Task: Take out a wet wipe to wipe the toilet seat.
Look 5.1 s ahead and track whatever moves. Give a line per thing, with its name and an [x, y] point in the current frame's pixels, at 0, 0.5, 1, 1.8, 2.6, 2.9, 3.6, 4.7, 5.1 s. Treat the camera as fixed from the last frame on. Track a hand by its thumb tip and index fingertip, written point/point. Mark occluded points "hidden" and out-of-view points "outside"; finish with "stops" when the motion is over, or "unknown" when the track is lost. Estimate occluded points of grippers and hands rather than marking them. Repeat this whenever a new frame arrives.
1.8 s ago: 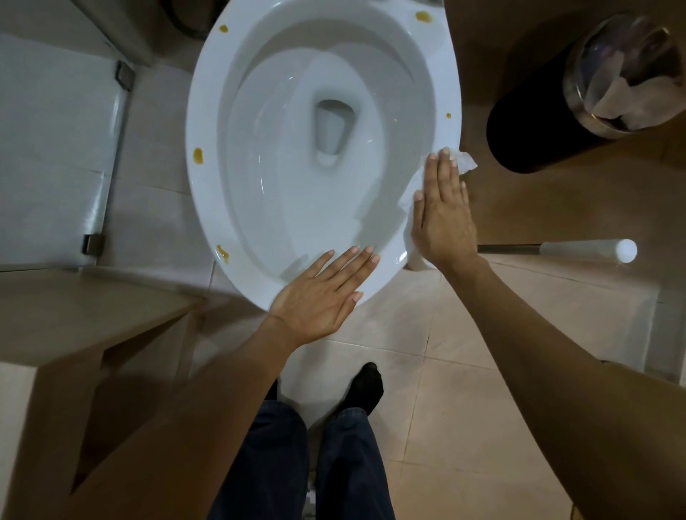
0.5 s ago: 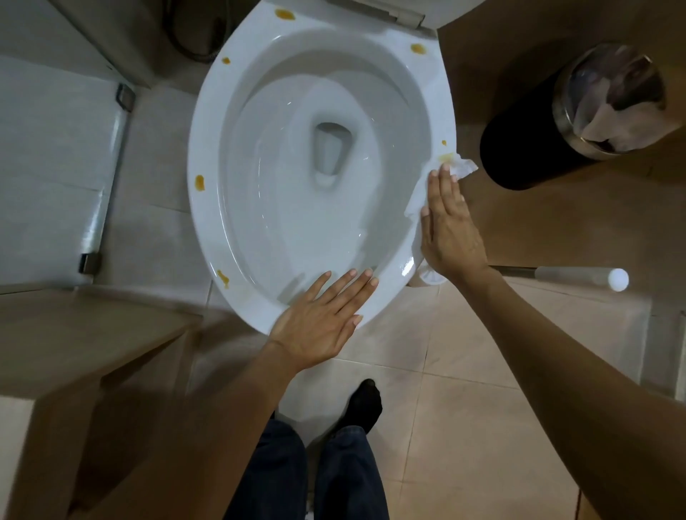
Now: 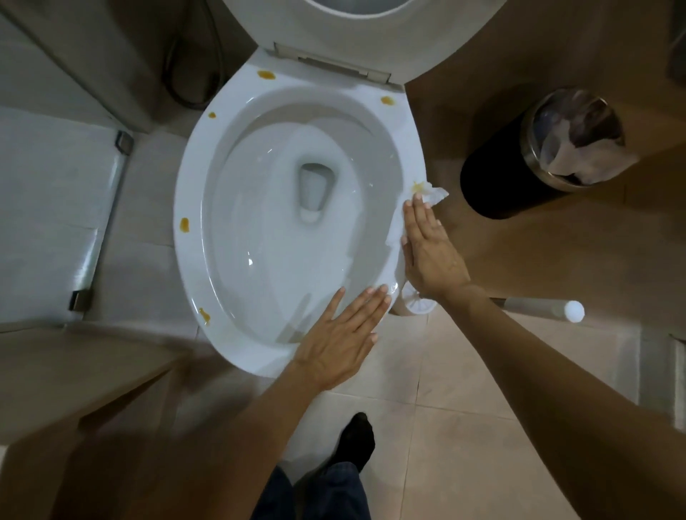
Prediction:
white wet wipe: [416, 209] [413, 188] [410, 162] [413, 152] [400, 124] [395, 114] [376, 107] stops
left hand: [373, 328]/[383, 292] [391, 313]/[400, 278] [386, 311]/[400, 277] [386, 315]/[399, 278] [384, 323]/[400, 282] stops
right hand: [404, 234]/[410, 201] [405, 216]/[409, 179] [403, 188]/[405, 152] [412, 179]/[405, 144] [403, 151]/[394, 117] [399, 136]/[390, 102] [379, 123]/[359, 88] [371, 132]/[345, 110] [379, 140]/[359, 122]

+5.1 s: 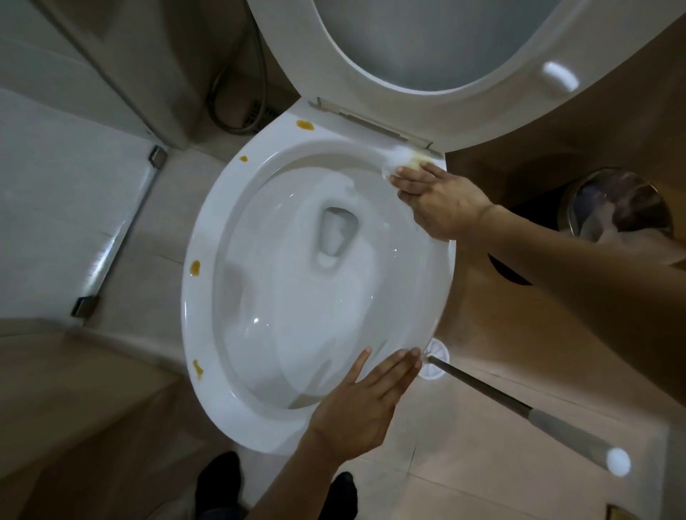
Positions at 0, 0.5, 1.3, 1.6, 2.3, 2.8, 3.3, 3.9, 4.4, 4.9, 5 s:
white wet wipe: [409, 169] [413, 174] [430, 233] [429, 210] [432, 245] [430, 262] [431, 258] [431, 214] [432, 253] [422, 291] [417, 304]
left hand: [390, 402]/[412, 358] [390, 401]/[411, 357] [389, 399]/[413, 358] [390, 399]/[414, 359] [390, 396]/[413, 356] [390, 396]/[412, 356] [391, 397]/[413, 357] [389, 395]/[413, 357] [395, 395]/[413, 359] [319, 416]/[328, 375] [298, 423]/[304, 379]
right hand: [411, 204]/[392, 182] [414, 208]/[398, 190] [429, 266]/[425, 259] [429, 238]/[419, 231] [434, 274]/[417, 267] [428, 293]/[408, 287] [435, 294]/[414, 285] [431, 247]/[412, 221] [427, 282]/[412, 256] [410, 323]/[403, 306] [403, 342]/[399, 321]

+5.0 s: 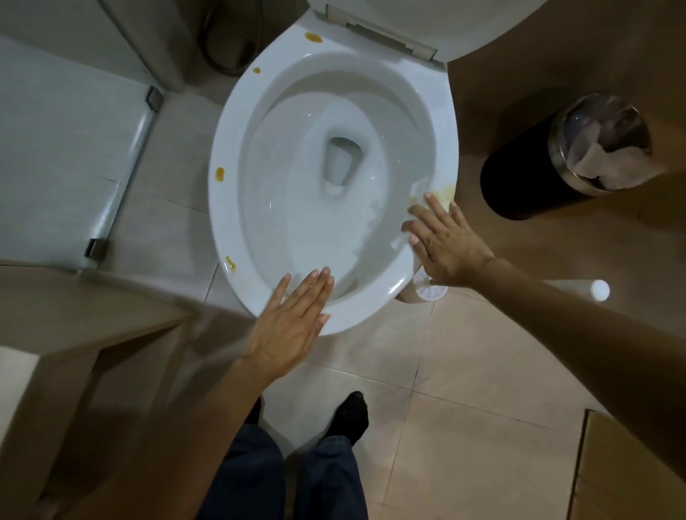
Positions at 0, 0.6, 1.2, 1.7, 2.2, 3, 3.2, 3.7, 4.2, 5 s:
white wet wipe: [426, 205] [421, 220] [363, 292] [317, 309] [323, 312] [283, 310] [277, 307] [299, 311] [254, 265] [263, 280]
left hand: [324, 307]/[325, 277] [307, 322]/[307, 284] [280, 327]/[280, 288] [265, 326]/[268, 286] [287, 334]/[288, 292] [310, 338]/[311, 302] [309, 340]/[305, 301] [322, 345]/[297, 308] [286, 284]/[246, 256] [280, 309]/[253, 277]
right hand: [414, 236]/[408, 228] [411, 256]/[406, 237] [339, 322]/[336, 300] [295, 341]/[297, 300] [379, 262]/[401, 235] [390, 224]/[419, 201] [388, 226]/[418, 200] [389, 228]/[419, 201] stops

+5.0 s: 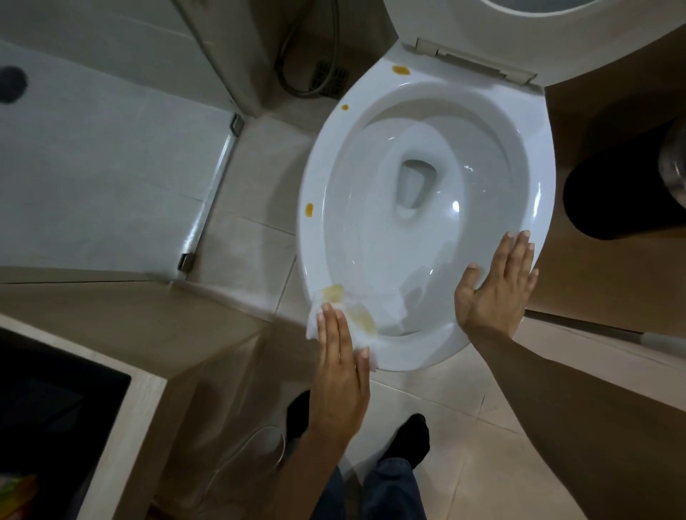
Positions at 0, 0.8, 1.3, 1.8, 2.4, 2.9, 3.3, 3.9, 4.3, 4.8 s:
white wet wipe: [348, 314] [333, 302] [311, 233] [311, 241] [321, 187] [326, 163] [331, 153] [331, 154] [357, 109] [351, 123]
left hand: [365, 345]/[338, 309] [334, 315]/[328, 291] [335, 252]/[319, 223] [306, 263]/[315, 221] [324, 202]/[335, 174] [304, 183]/[337, 148] [350, 180]/[333, 139] [349, 184]/[335, 143] [371, 138]/[362, 95] [364, 156]/[357, 111]

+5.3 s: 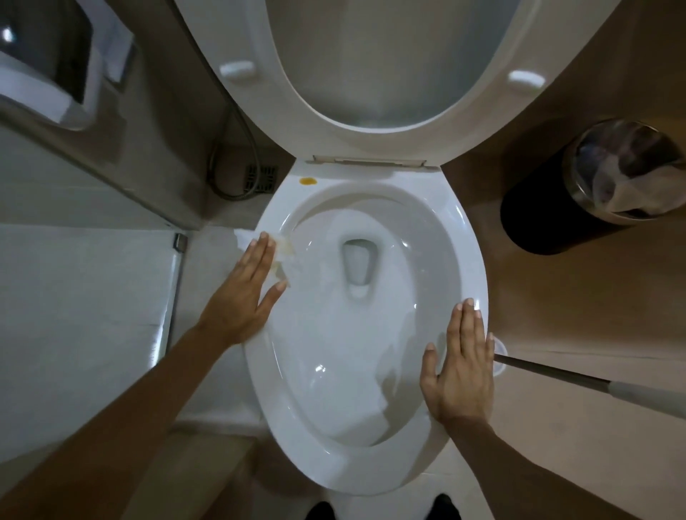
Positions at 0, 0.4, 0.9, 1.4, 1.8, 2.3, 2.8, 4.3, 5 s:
white wet wipe: [267, 253] [280, 216] [305, 186] [283, 213] [322, 193] [361, 193] [288, 210] [262, 268] [263, 295]
left hand: [284, 281]/[272, 241] [302, 239]/[285, 200] [333, 206]/[319, 167] [300, 235]/[292, 198] [352, 206]/[339, 169] [377, 210]/[375, 171] [313, 231]/[307, 192] [269, 285]/[266, 264] [253, 313]/[270, 297]

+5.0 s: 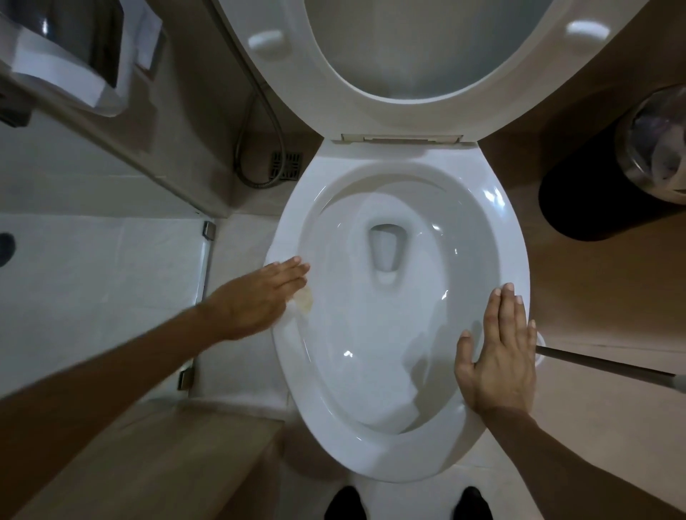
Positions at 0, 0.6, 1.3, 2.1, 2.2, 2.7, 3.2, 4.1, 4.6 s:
white wet wipe: [290, 279] [303, 222] [305, 212] [357, 175] [374, 173] [315, 207] [302, 232] [285, 288] [294, 307]
left hand: [281, 297]/[297, 282] [316, 240]/[318, 231] [302, 228]/[326, 219] [339, 187]/[375, 182] [354, 185]/[392, 179] [307, 231]/[332, 207] [310, 250]/[322, 228] [306, 330]/[299, 292] [313, 343]/[301, 301]

